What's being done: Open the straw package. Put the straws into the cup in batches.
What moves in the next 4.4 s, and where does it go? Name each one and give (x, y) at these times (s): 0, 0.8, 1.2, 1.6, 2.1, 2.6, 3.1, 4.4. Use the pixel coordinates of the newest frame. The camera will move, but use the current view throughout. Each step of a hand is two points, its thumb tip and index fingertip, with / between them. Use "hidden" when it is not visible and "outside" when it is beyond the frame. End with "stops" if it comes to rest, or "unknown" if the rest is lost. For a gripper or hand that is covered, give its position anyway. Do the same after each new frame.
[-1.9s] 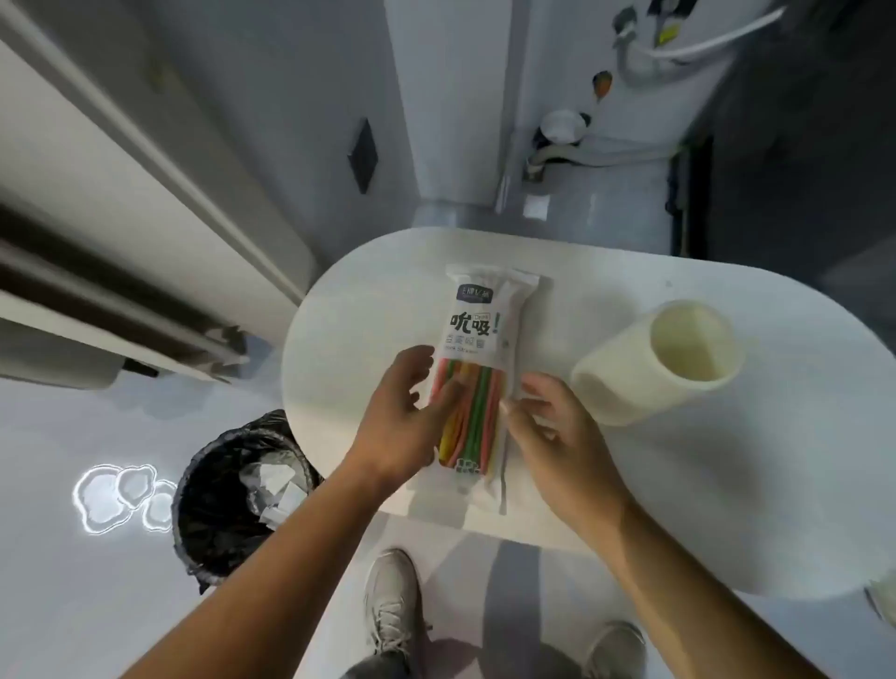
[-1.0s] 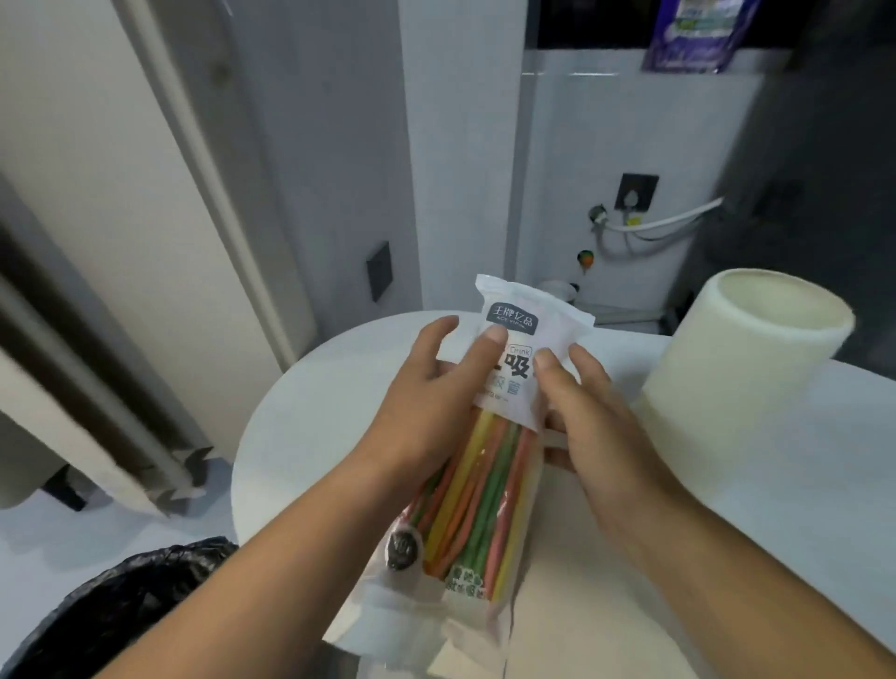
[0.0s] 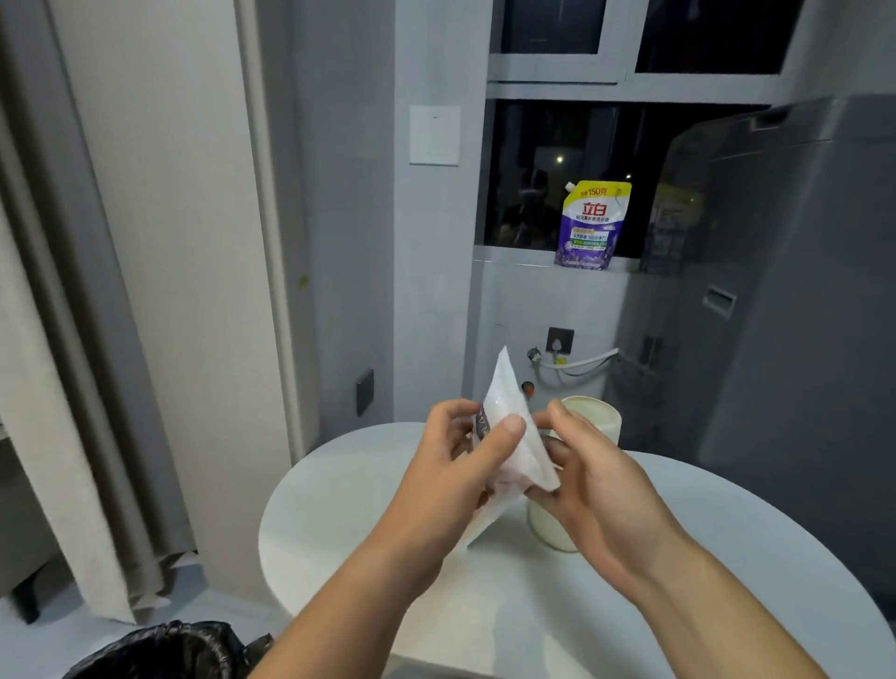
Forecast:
plastic straw package: (501, 445) (506, 482) (508, 484) (508, 485) (501, 475) (510, 485) (500, 485) (404, 422)
left hand: (519, 419)/(495, 409) (530, 487)/(503, 492) (521, 482)/(516, 496) (518, 489)/(516, 501) (482, 460)/(489, 477) (503, 475)/(502, 487) (456, 453)/(464, 478) (467, 427)/(441, 413)
right hand: (550, 406)/(508, 431) (517, 463)/(526, 477) (522, 469)/(508, 481) (519, 471)/(504, 494) (534, 467)/(524, 490) (541, 459)/(540, 413) (563, 465)/(548, 442) (563, 500)/(528, 495)

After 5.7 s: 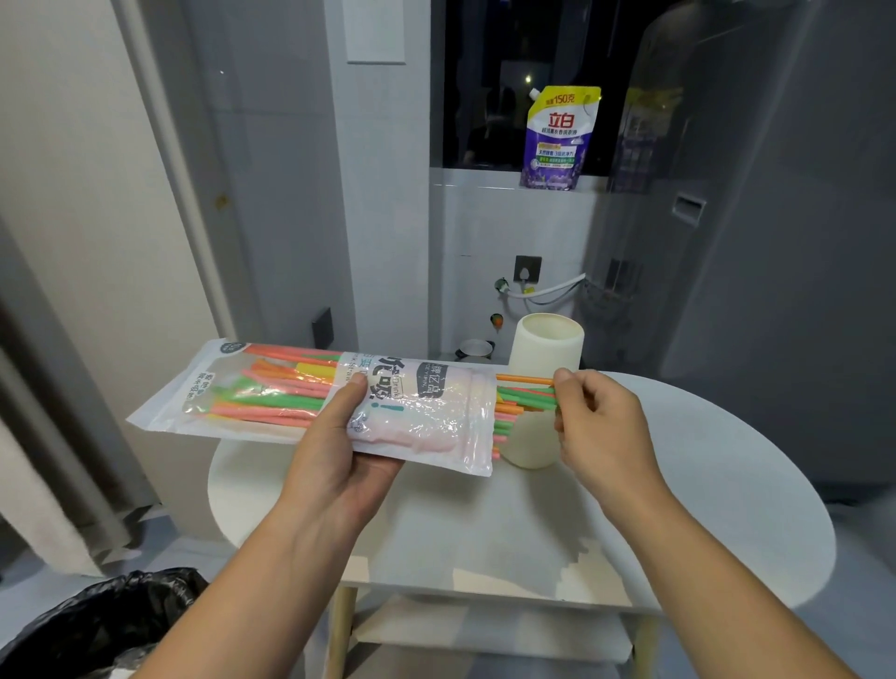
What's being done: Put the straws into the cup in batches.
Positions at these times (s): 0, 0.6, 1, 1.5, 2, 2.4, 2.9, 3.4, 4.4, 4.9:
plastic straw package: (329, 402) (330, 404) (342, 408) (352, 412) (349, 405) (346, 404) (332, 400) (319, 401) (340, 403) (343, 404)
bunch of green and orange straws: (476, 389) (493, 382) (511, 383) (529, 386) (539, 366) (537, 370) (577, 335) (615, 305) (693, 243) (623, 259)
left hand: (380, 377)/(388, 365) (377, 377)/(389, 367) (386, 380)/(398, 369) (394, 385)/(407, 375) (383, 374)/(398, 364) (383, 374)/(398, 364) (368, 370)/(380, 359) (355, 367)/(366, 357) (382, 375)/(395, 364) (381, 375)/(395, 363)
right hand: (562, 366)/(553, 406) (578, 352)/(587, 389) (549, 348)/(541, 393) (542, 354)/(537, 361) (563, 332)/(554, 353) (531, 337)/(531, 353) (577, 303)/(574, 322) (620, 265)/(622, 283) (698, 203)/(710, 220) (624, 212)/(637, 231)

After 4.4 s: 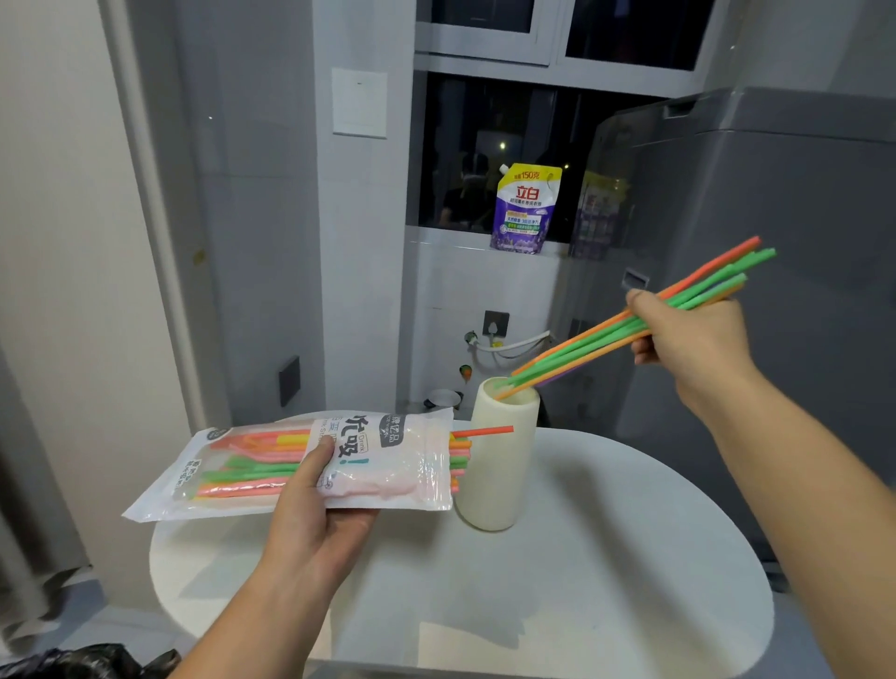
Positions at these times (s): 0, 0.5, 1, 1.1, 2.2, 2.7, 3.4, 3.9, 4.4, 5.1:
plastic straw package: (301, 463) (304, 464) (307, 462) (307, 462) (286, 422) (290, 437) (293, 469) stops
bunch of green and orange straws: (630, 323) (571, 331) (521, 383) (515, 391) (502, 399) stops
bunch of orange, yellow and pink straws: hidden hidden hidden hidden hidden (477, 498) (456, 472) (457, 464) (454, 457) (470, 447)
right hand: (632, 291)/(642, 306) (572, 293)/(583, 310) (503, 355)/(523, 362) (496, 362)/(516, 367) (505, 457)/(469, 488) (486, 461)/(477, 499) (499, 442)/(488, 480) (530, 439)/(520, 468) (512, 437)/(494, 465) (491, 418)/(482, 430)

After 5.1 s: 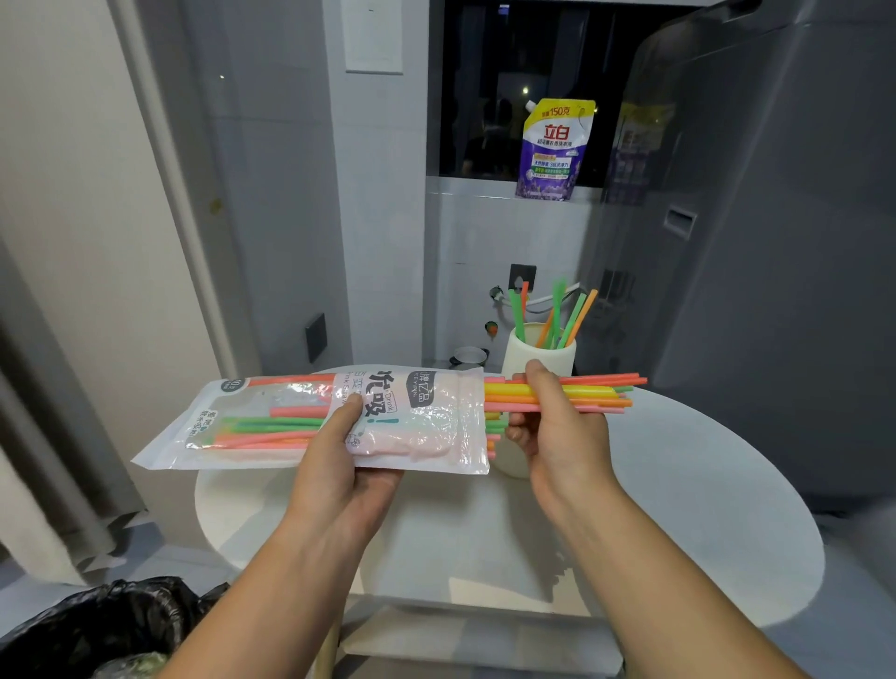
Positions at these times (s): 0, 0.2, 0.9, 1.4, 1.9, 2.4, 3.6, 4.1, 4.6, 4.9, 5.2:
plastic straw package: (322, 420) (316, 418) (321, 409) (298, 409) (279, 410) (318, 410) (337, 417) (340, 418) stops
bunch of orange, yellow and pink straws: (504, 393) (520, 384) (520, 375) (547, 367) (649, 326) (705, 282) (651, 245) (620, 239) (574, 284) (547, 339) (550, 341)
left hand: (376, 397)/(383, 386) (368, 392)/(375, 383) (367, 379)/(383, 371) (350, 379)/(358, 368) (329, 374)/(334, 363) (367, 381)/(372, 371) (390, 391)/(393, 378) stops
right hand: (526, 363)/(516, 376) (548, 363)/(536, 371) (541, 347)/(530, 358) (581, 339)/(567, 350) (682, 291)/(678, 302) (733, 252)/(728, 261) (649, 205)/(656, 214) (616, 189)/(629, 202) (555, 249)/(569, 260) (520, 275)/(555, 282) (532, 263)/(551, 235)

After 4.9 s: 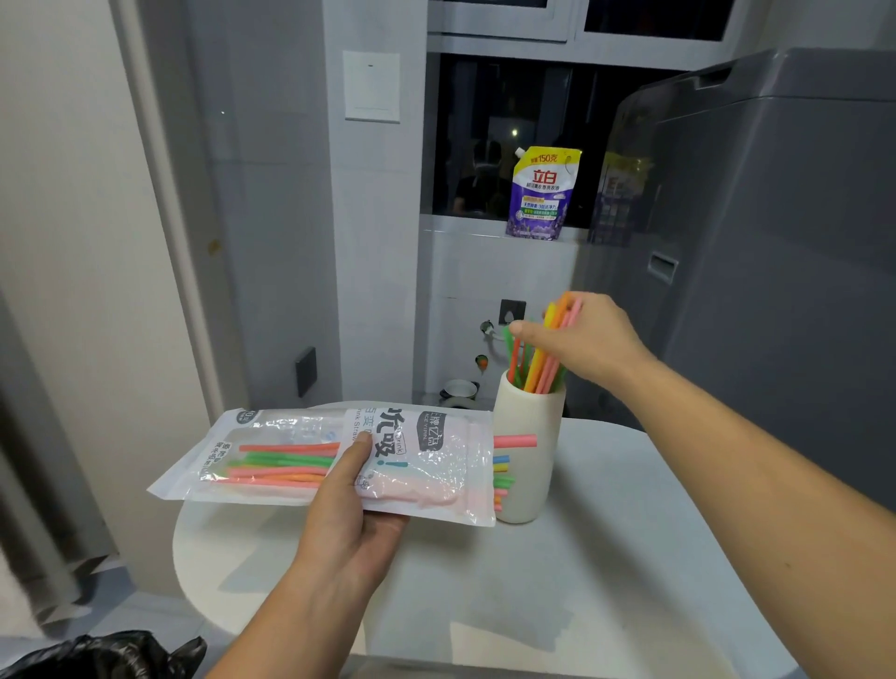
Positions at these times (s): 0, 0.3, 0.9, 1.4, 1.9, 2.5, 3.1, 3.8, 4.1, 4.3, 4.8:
plastic straw package: (333, 461) (334, 460) (333, 447) (328, 409) (317, 454) (310, 464) (320, 466) (328, 468) (334, 470) (333, 472) (327, 463)
bunch of pink, blue and green straws: hidden hidden hidden hidden (497, 496) (480, 469) (486, 466) (492, 467) (506, 463) (504, 467) (557, 410)
left hand: (383, 433)/(388, 420) (382, 432)/(388, 419) (385, 426)/(395, 414) (401, 426)/(398, 412) (375, 440)/(379, 431) (368, 441)/(374, 431) (376, 442)/(379, 432) (380, 444)/(387, 435) (385, 448)/(394, 437) (386, 448)/(393, 436) (376, 440)/(385, 428)
right hand: (512, 321)/(545, 327) (523, 310)/(541, 283) (546, 410)/(510, 455) (511, 477)/(484, 504) (509, 450)/(501, 496) (542, 434)/(527, 475) (532, 431)/(528, 461) (511, 445)/(504, 458) (525, 435)/(521, 455) (512, 432)/(501, 440) (572, 375)/(572, 401)

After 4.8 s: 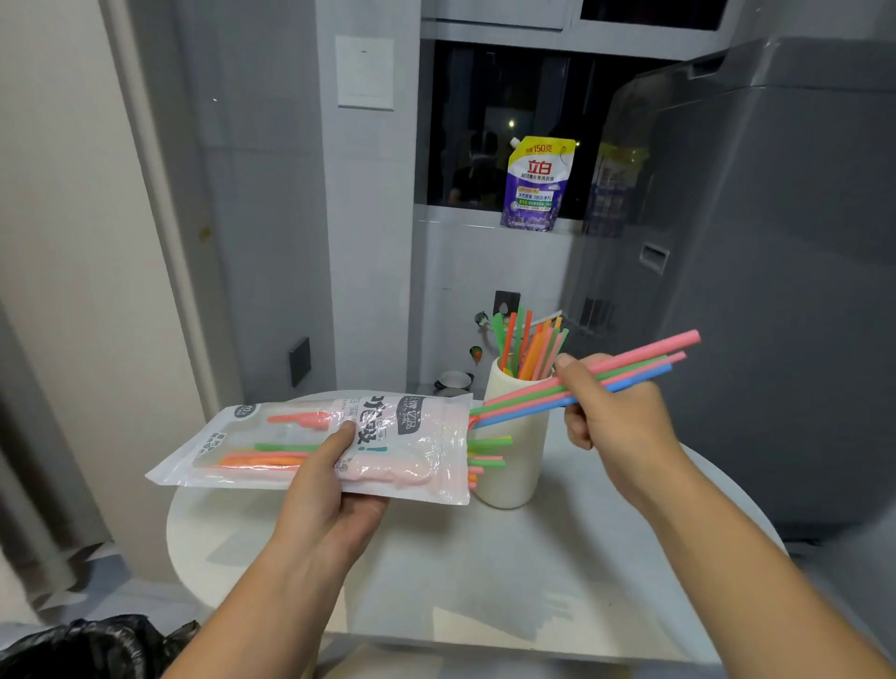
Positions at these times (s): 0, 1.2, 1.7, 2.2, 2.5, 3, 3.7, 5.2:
plastic straw package: (319, 447) (303, 446) (307, 442) (292, 440) (285, 444) (317, 447) (315, 447) (324, 449)
bunch of pink, blue and green straws: (546, 395) (656, 278) (629, 301) (638, 301) (677, 275) (696, 230) (633, 251) (593, 281)
left hand: (368, 425)/(377, 413) (357, 421)/(364, 411) (354, 417)/(362, 405) (341, 411)/(347, 401) (338, 414)/(344, 404) (371, 423)/(377, 412) stops
right hand: (561, 360)/(561, 385) (675, 220)/(671, 255) (650, 251)/(648, 283) (663, 252)/(665, 279) (702, 222)/(703, 252) (712, 170)/(719, 210) (628, 207)/(644, 240) (570, 251)/(583, 266)

